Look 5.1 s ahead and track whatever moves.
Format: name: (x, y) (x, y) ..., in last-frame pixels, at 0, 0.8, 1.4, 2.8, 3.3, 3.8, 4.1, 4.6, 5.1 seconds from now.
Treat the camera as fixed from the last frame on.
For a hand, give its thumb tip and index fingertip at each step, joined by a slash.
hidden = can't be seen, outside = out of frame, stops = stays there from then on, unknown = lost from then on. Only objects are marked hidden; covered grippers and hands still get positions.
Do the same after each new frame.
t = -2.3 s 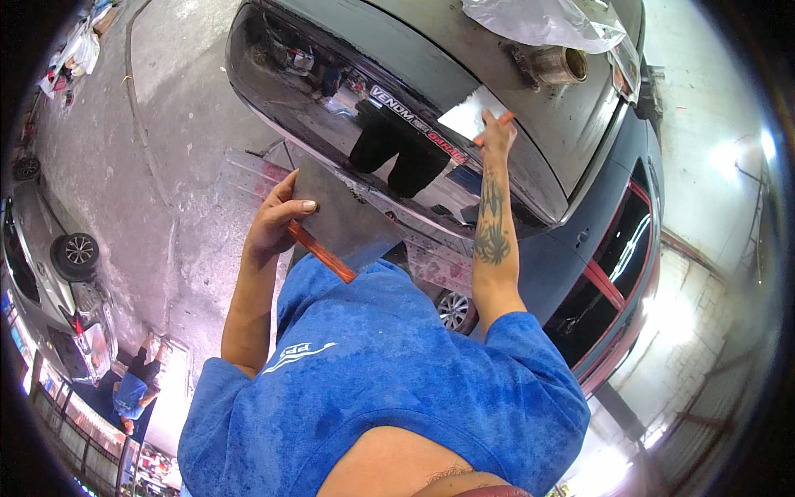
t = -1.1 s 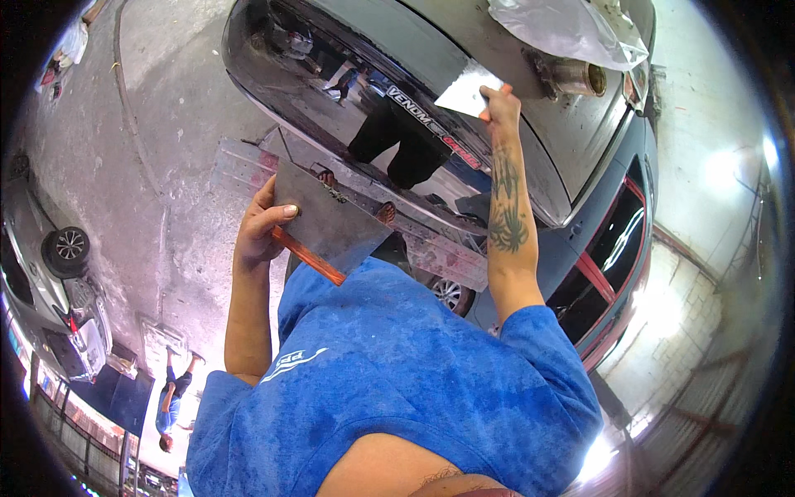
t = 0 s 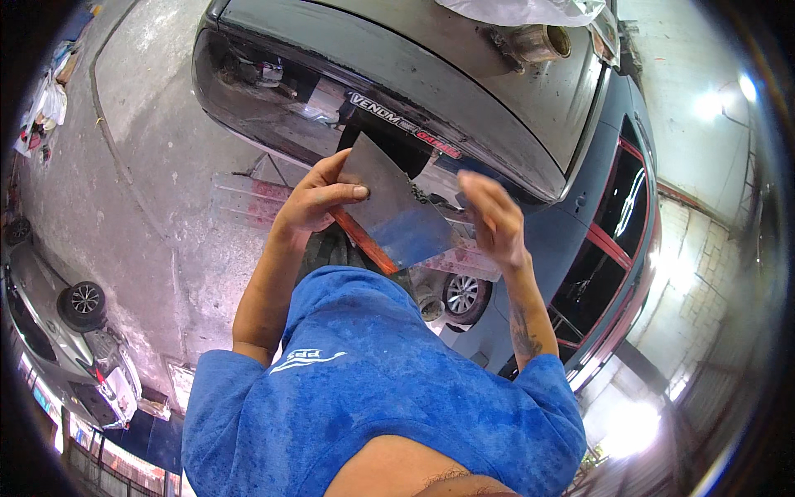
wide metal scraper with orange handle: (391, 209) (364, 207) (366, 213) (369, 219) (367, 221) (356, 213) (352, 218) (351, 204) (386, 192)
wide metal scraper with orange handle: (465, 221) (436, 69) (441, 67) (455, 92) (443, 88) (447, 89) (447, 89) (458, 87) (463, 188)
left hand: (356, 194)/(373, 152) (335, 196)/(349, 164) (340, 203)/(352, 175) (349, 211)/(358, 184) (341, 211)/(352, 186) (333, 203)/(342, 178) (328, 207)/(338, 180) (326, 194)/(338, 165) (361, 179)/(377, 144)
right hand: (466, 214)/(464, 185) (445, 80)/(433, 66) (452, 73)/(441, 57) (461, 78)/(464, 77) (448, 77)/(453, 78) (454, 74)/(458, 74) (452, 71)/(454, 72) (453, 74)/(461, 80) (477, 195)/(471, 182)

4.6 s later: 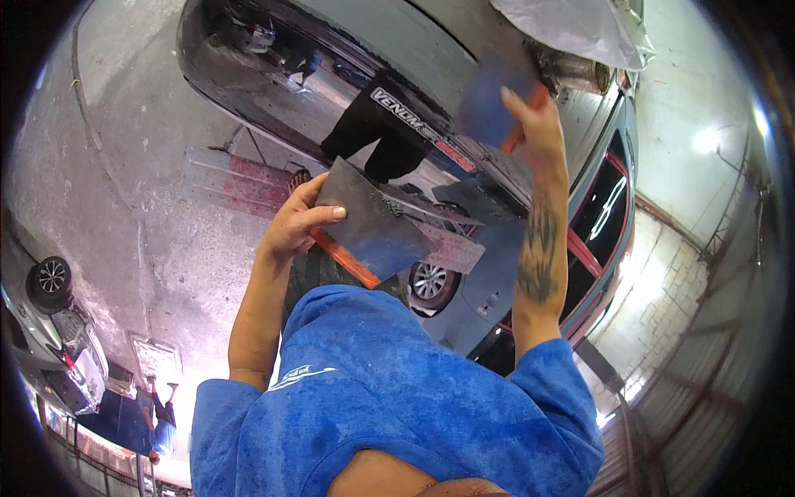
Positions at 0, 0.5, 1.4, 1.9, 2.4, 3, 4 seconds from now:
wide metal scraper with orange handle: (368, 226) (417, 225) (280, 277) (254, 274) (345, 247) (444, 189) (370, 260)
wide metal scraper with orange handle: (499, 106) (489, 220) (400, 38) outside (446, 290) (414, 291) (510, 174)
left hand: (341, 213)/(353, 175) (394, 210)/(412, 164) (241, 280)/(242, 224) (223, 278)/(222, 234) (331, 233)/(351, 185) (415, 216)/(423, 193) (343, 282)/(357, 274)
right hand: (499, 93)/(502, 98) (501, 229)/(498, 215) (418, 27)/(421, 41) outside (440, 323)/(441, 303) (429, 295)/(409, 269) (519, 172)/(520, 177)

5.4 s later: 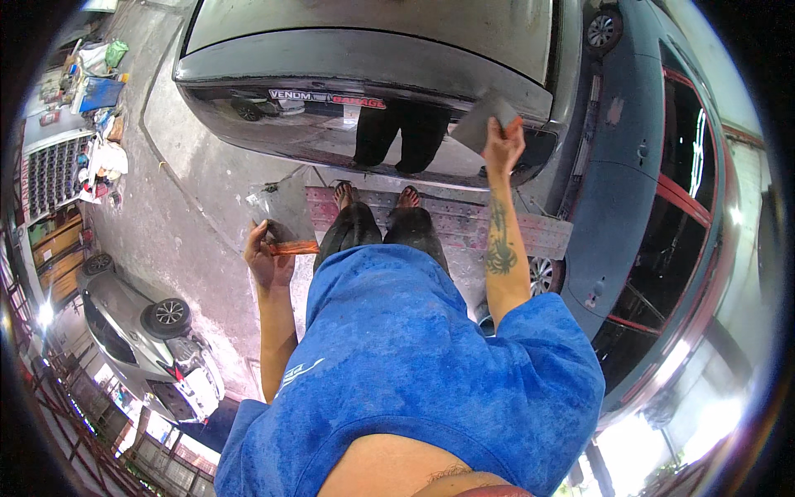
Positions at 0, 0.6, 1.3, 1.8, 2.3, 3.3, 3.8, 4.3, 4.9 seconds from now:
wide metal scraper with orange handle: (283, 220) (283, 231) (255, 221) (227, 236) (226, 264) (212, 226) (206, 216) (183, 215) (242, 224)
wide metal scraper with orange handle: (486, 123) (382, 93) (358, 85) (261, 68) (210, 67) (177, 86) (187, 193) (259, 222) (291, 233)
left hand: (259, 224)/(263, 225) (259, 237)/(259, 224) (231, 225)/(233, 206) (208, 248)/(208, 227) (213, 278)/(211, 262) (196, 243)/(200, 224) (186, 226)/(186, 193) (173, 226)/(184, 209) (216, 232)/(227, 199)
right hand: (493, 117)/(502, 113) (394, 87)/(405, 75) (367, 76)/(376, 67) (259, 60)/(270, 54) (208, 63)/(215, 52) (171, 78)/(178, 71) (201, 200)/(181, 193) (239, 196)/(239, 196) (256, 217)/(247, 228)

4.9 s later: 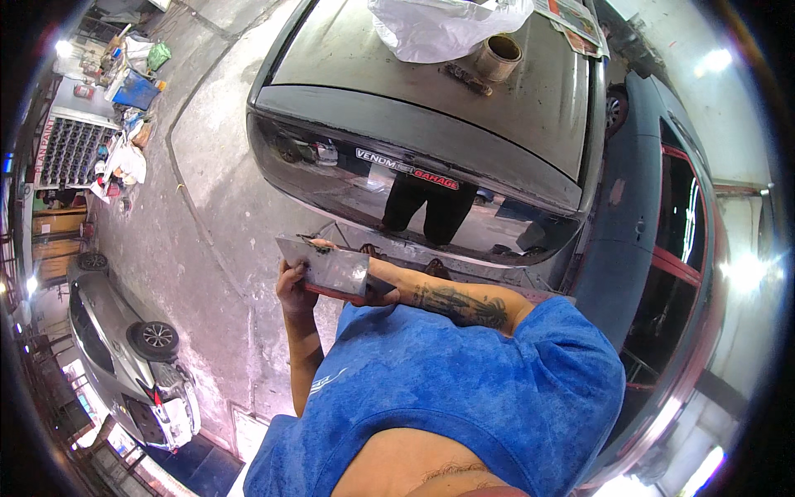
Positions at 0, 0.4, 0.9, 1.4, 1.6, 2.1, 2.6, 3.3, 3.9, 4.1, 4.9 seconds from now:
wide metal scraper with orange handle: (328, 270) (331, 262) (292, 280) (326, 260) (332, 265) (343, 258) (344, 279) (325, 193) (366, 123) (360, 143) (318, 247)
wide metal scraper with orange handle: (374, 286) (379, 269) (281, 257) (367, 244) (371, 250) (378, 265) (379, 275) (359, 181) (396, 124) (399, 141) (351, 245)
yellow-handled paintbrush: hidden hidden hidden hidden hidden hidden hidden hidden (453, 15) (458, 11) outside
left hand: (300, 271)/(314, 242) (303, 264)/(307, 243) (273, 292)/(273, 276) (296, 272)/(298, 256) (300, 278)/(307, 266) (317, 261)/(330, 253) (325, 288)/(334, 271) (305, 205)/(310, 195) (349, 130)/(348, 126) (332, 158)/(332, 157) (301, 259)/(301, 254)
right hand: (342, 265)/(328, 274) (344, 253)/(335, 270) (472, 117)/(466, 122) (458, 186)/(454, 192) (480, 203)/(479, 206) (514, 166)/(511, 168) (495, 102)/(498, 94) (489, 156)/(500, 145) (495, 161)/(512, 157) (502, 152)/(518, 145) outside

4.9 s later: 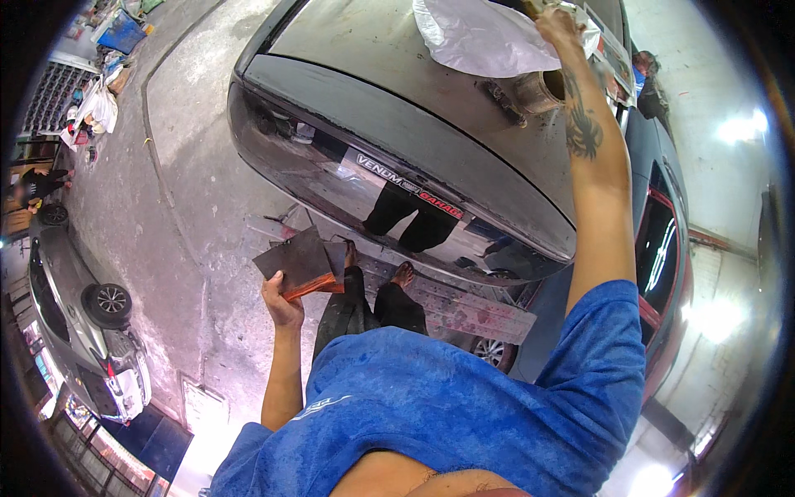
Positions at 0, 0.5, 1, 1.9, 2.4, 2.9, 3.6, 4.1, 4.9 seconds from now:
wide metal scraper with orange handle: (297, 262) (302, 257) (298, 258) (306, 254) (310, 260) (313, 254) (297, 249) (270, 260) (256, 255)
wide metal scraper with orange handle: (335, 263) (342, 258) (339, 258) (349, 255) (354, 260) (356, 253) (332, 271) (310, 252) (294, 259)
yellow-handled paintbrush: (537, 15) (582, 15) (598, 85) (599, 38) (573, 48) (616, 74) (519, 114) (483, 96) (423, 134)
left hand: (277, 274)/(277, 268) (281, 267)/(280, 264) (280, 270)/(279, 269) (286, 267)/(284, 263) (291, 270)/(289, 267) (293, 266)/(291, 260) (286, 262)/(282, 252) (252, 271)/(250, 268) (238, 268)/(239, 264)
right hand: (539, 13)/(549, 16) (589, 25)/(590, 23) (619, 101)/(616, 96) (606, 56)/(600, 50) (571, 60)/(582, 53) (613, 95)/(615, 91) (541, 143)/(536, 129) (515, 126)/(509, 111) (417, 147)/(423, 133)

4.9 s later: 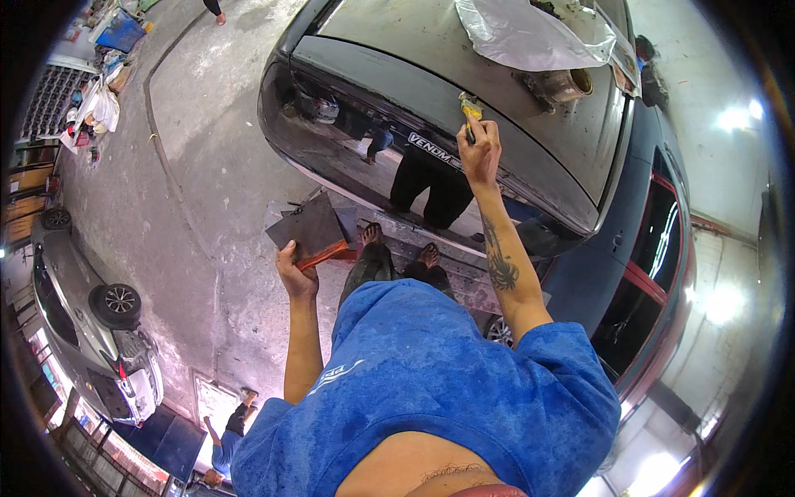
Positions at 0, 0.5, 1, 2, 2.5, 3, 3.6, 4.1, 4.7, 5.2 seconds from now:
wide metal scraper with orange handle: (308, 230) (309, 229) (305, 228) (307, 224) (321, 212) (330, 226) (360, 240) (389, 242) (390, 250) (393, 250)
wide metal scraper with orange handle: (348, 232) (348, 230) (345, 229) (344, 223) (353, 217) (362, 227) (391, 242) (421, 247) (423, 254) (425, 254)
yellow-handled paintbrush: (471, 116) (470, 117) (466, 111) (486, 145) (525, 187) (550, 185) (554, 231) stops
left hand: (289, 244)/(289, 239) (290, 243)/(290, 240) (287, 244)/(287, 241) (287, 237)/(290, 232) (293, 223)/(303, 216) (303, 239)/(315, 230) (334, 253)/(344, 245) (367, 254)/(374, 244) (367, 261)/(377, 253) (371, 262)/(380, 253)
right hand: (465, 127)/(470, 115) (465, 129)/(470, 117) (460, 122)/(465, 110) (481, 162)/(490, 146) (513, 204)/(526, 193) (535, 203)/(550, 193) (541, 246)/(556, 236) stops

